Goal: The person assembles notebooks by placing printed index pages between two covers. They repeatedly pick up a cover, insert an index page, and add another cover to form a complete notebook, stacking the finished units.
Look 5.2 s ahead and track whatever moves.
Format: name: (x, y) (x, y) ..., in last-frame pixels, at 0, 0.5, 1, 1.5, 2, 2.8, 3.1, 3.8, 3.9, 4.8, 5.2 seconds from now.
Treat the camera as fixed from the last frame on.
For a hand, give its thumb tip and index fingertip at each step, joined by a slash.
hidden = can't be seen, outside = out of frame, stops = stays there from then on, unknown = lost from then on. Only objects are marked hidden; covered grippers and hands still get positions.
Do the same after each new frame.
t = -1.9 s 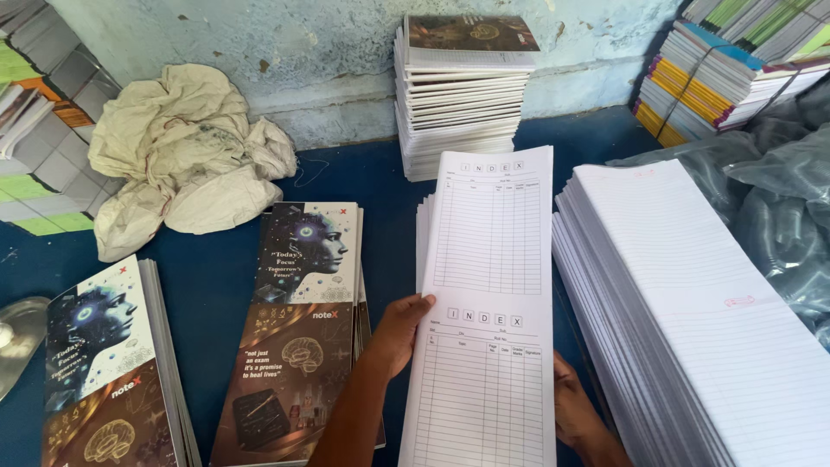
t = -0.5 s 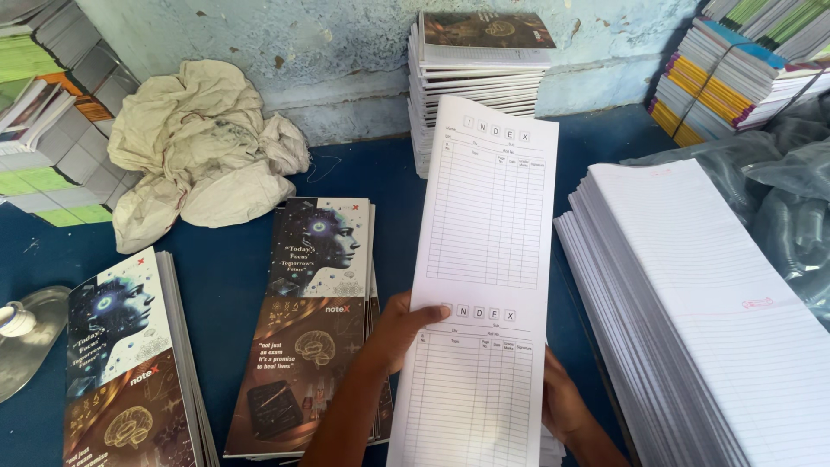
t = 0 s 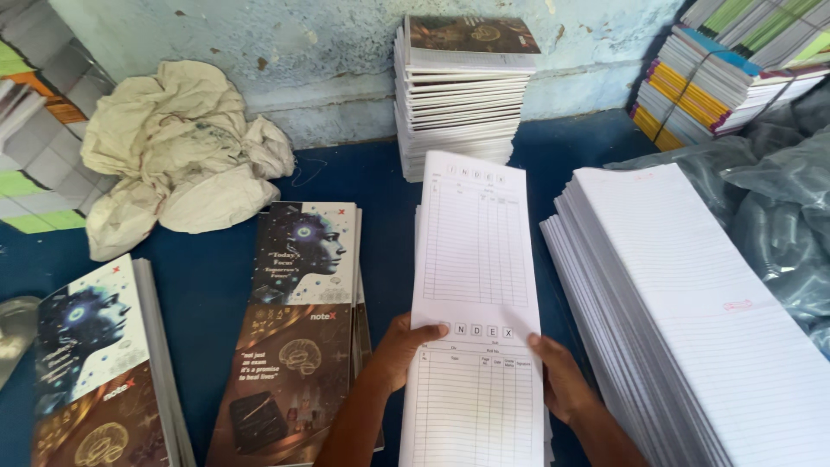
index sheet folded around ruled pages: (475, 330) (480, 339) (477, 350) (477, 351) (478, 347) (481, 337) (481, 340) (456, 318) (442, 310) (401, 305) (418, 292)
printed noteX notebook cover: (296, 318) (296, 318) (296, 318) (296, 318) (296, 318) (296, 316) (299, 315) (289, 303) (292, 303) (319, 312) (345, 299)
left hand: (447, 328)/(450, 321) (457, 335)/(456, 327) (444, 351)/(447, 358) (434, 415)/(433, 404) (432, 405)/(425, 402) (353, 400)/(326, 387) (342, 378)/(336, 390) (323, 362)/(314, 355) (328, 365)/(318, 356) (279, 329)/(274, 332) (283, 311)/(287, 302)
right hand: (528, 335)/(519, 344) (508, 339)/(510, 344) (507, 348)/(509, 347) (503, 348)/(509, 346) (505, 345)/(505, 328) (516, 341)/(514, 322) (513, 342)/(514, 325) (487, 321)/(489, 303) (471, 313)/(475, 296) (403, 298)/(411, 277) (417, 287)/(422, 266)

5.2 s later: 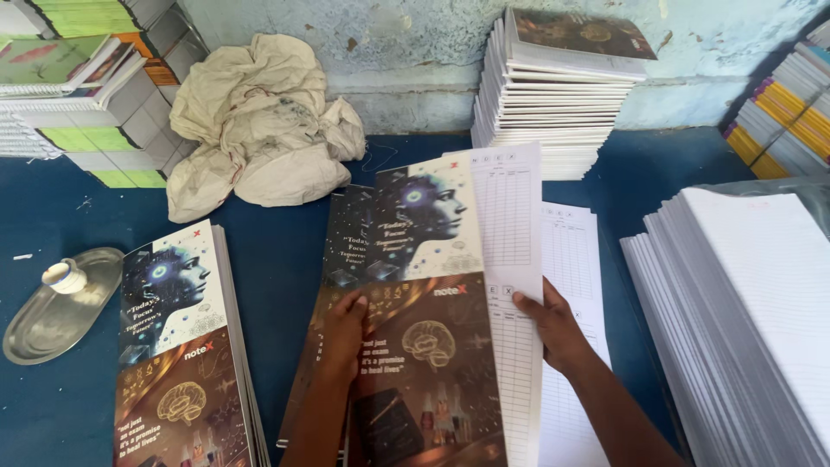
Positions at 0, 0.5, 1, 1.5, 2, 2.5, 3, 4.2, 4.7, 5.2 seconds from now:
index sheet folded around ruled pages: (511, 301) (586, 312) hidden hidden hidden hidden hidden hidden hidden hidden
printed noteX notebook cover: (421, 296) (499, 307) (539, 315) (553, 319) (556, 320) (556, 320) (562, 318) (564, 320) (555, 323) (548, 310)
left hand: (364, 300)/(365, 291) (430, 308)/(433, 294) (470, 309)/(477, 295) (486, 311)/(494, 299) (486, 310)/(495, 298) (488, 309)/(493, 297) (499, 311)/(506, 300) (525, 329)/(508, 301) (517, 333)/(497, 306) (497, 335)/(497, 319)
right hand: (514, 296)/(514, 274) (573, 323)/(570, 296) (597, 345)/(595, 313) (606, 353)/(606, 318) (607, 352)/(603, 316) (609, 352)/(603, 322) (610, 352)/(604, 330) (670, 324)/(628, 324) (611, 339)/(615, 318) (606, 316)/(606, 290)

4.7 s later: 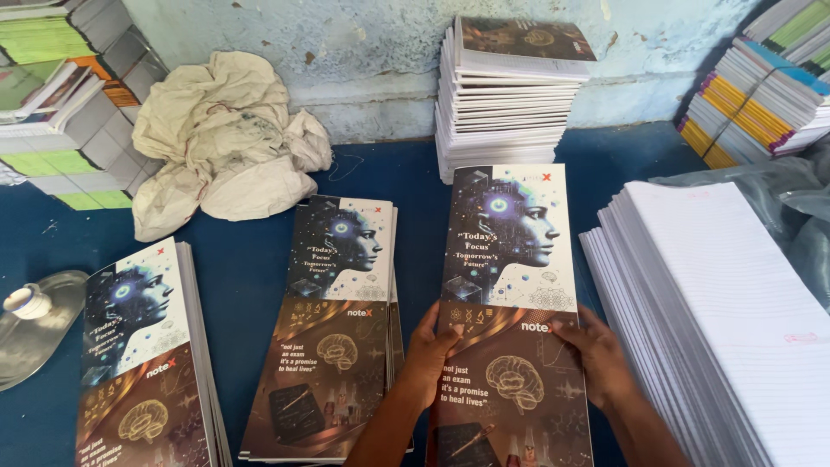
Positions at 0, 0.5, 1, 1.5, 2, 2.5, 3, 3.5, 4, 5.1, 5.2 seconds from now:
printed noteX notebook cover: (508, 314) (498, 302) (457, 280) (371, 269) (232, 285) (153, 323) (117, 357) (133, 371) (147, 372) (150, 372) (144, 376)
left hand: (464, 325)/(450, 301) (441, 329)/(446, 314) (398, 396)/(399, 358) (306, 389)/(303, 347) (170, 406)/(173, 372) (90, 443)/(89, 410) (57, 456)/(65, 431) (96, 462)/(94, 450) outside (126, 464)/outside (120, 463)/outside
right hand: (556, 325)/(563, 305) (546, 303)/(547, 279) (496, 268)/(496, 246) (408, 264)/(407, 251) (276, 315)/(293, 273) (203, 347)/(226, 303) (159, 372)/(180, 337) (173, 392)/(180, 359) (201, 392)/(211, 357) (224, 350)/(243, 321) (230, 340)/(250, 313)

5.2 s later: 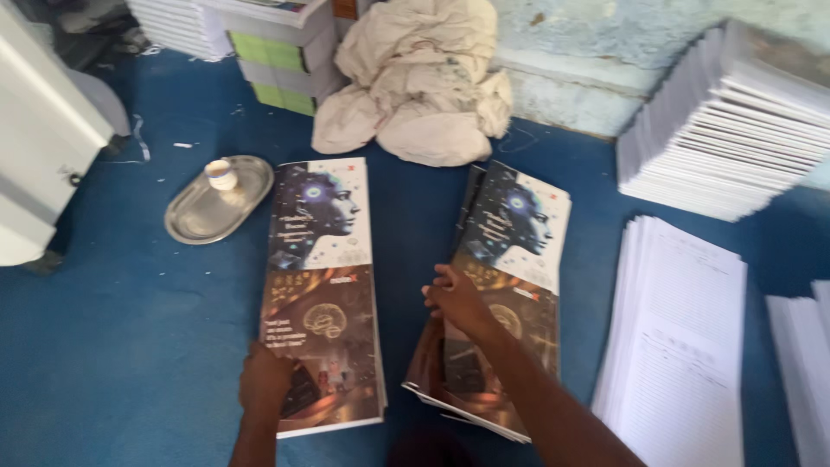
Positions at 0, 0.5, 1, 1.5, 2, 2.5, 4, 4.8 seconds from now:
folded white index sheet: (685, 344) (685, 344) (685, 344) (685, 344) (685, 344) (688, 371) (694, 377) (660, 353)
left hand: (294, 358)/(262, 351) (329, 339)/(297, 306) (522, 363)/(511, 333) (637, 453)/(639, 429) outside/(663, 460) outside (661, 461)/(652, 438) (611, 439)/(597, 428)
right hand: (427, 288)/(439, 267) (519, 314)/(522, 293) (609, 373)/(611, 346) (685, 437)/(683, 413) outside outside outside outside

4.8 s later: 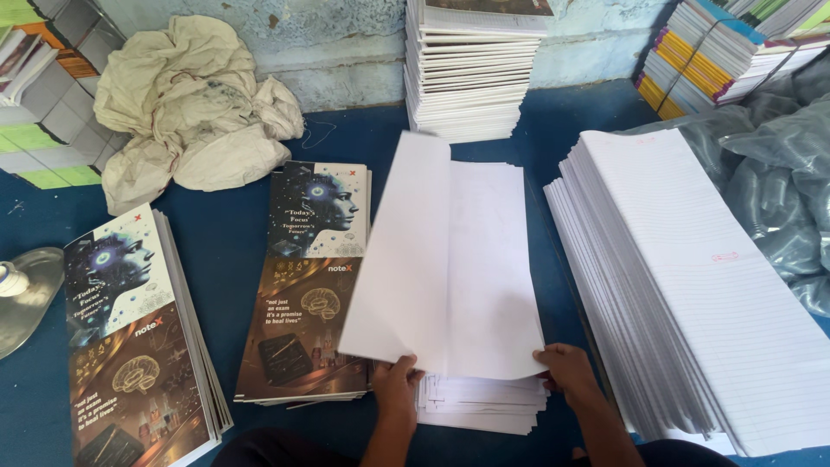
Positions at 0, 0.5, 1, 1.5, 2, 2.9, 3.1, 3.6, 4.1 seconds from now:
folded white index sheet: (450, 266) (449, 274) (453, 282) (459, 289) (460, 288) (469, 294) stops
folded bundle of ruled pages: (700, 257) (700, 257) (700, 257) (700, 257) (700, 257) (700, 257) (700, 255) (698, 258) (669, 253)
left hand: (412, 354)/(409, 350) (376, 350)/(373, 348) (366, 369)/(358, 365) (372, 377)/(341, 360) (396, 349)/(387, 358) (450, 353)/(447, 343) (494, 351)/(487, 337) (622, 357)/(602, 345) (644, 346)/(636, 340)
right hand: (535, 352)/(537, 356) (538, 357)/(542, 361) (546, 361)/(557, 375) (548, 372)/(569, 371) (563, 320)/(574, 321) (663, 303)/(680, 282) (666, 299)/(677, 279) (638, 276)/(654, 259) (607, 259)/(623, 252)

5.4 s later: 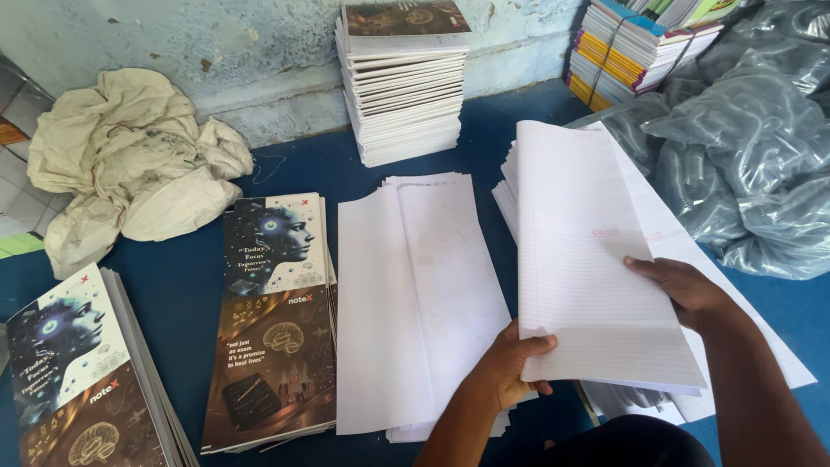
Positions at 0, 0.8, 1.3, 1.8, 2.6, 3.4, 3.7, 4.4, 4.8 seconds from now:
folded white index sheet: (420, 305) (420, 305) (410, 300) (396, 302) (394, 302) (384, 299) (385, 292) (427, 290) (422, 291)
folded bundle of ruled pages: (590, 253) (565, 239) (508, 248) (469, 263) (461, 271) (455, 275) (452, 275) (481, 277) (478, 279)
left hand: (555, 339)/(541, 322) (495, 332)/(492, 328) (376, 355)/(343, 337) (340, 381)/(309, 359) (345, 397)/(324, 393) (359, 360)/(352, 370) (391, 346)/(382, 351) (381, 315)/(371, 315) (388, 317)/(378, 321)
right hand: (629, 261)/(635, 274) (597, 266)/(600, 242) (536, 275)/(538, 250) (497, 285)/(499, 267) (488, 293)/(489, 280) (480, 293)/(481, 279) (477, 294)/(477, 281) (475, 300)/(476, 285) (474, 302)/(478, 285)

